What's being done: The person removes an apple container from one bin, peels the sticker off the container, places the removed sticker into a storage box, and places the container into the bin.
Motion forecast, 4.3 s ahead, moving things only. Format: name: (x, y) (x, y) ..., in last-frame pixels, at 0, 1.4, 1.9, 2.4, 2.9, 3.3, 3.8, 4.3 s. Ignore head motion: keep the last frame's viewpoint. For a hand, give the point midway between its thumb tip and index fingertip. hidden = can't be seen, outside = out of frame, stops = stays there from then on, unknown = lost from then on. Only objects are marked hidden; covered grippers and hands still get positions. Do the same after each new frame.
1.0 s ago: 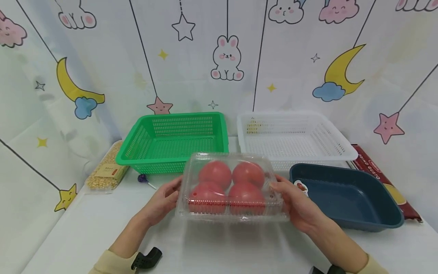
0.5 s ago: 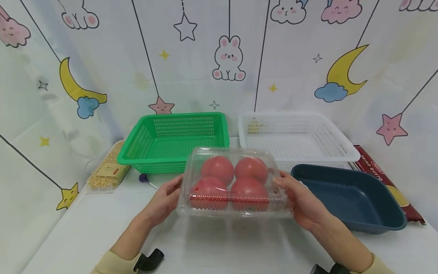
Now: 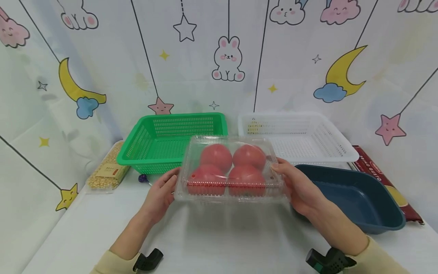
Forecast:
clear plastic container of red fruit: (230, 168) (202, 131) (190, 128) (185, 131) (183, 130) (179, 132) (176, 138) (175, 137)
left hand: (180, 172) (159, 167) (149, 166) (147, 162) stops
right hand: (274, 161) (239, 122) (224, 118) (217, 121) (214, 121) (208, 121) (202, 131) (203, 132)

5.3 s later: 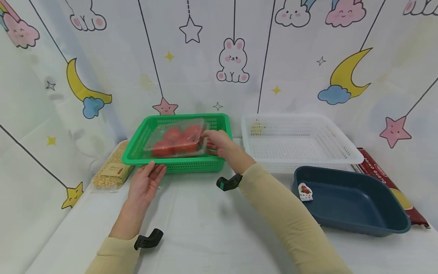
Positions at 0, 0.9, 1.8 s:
right hand: (203, 136) (204, 133) (213, 124)

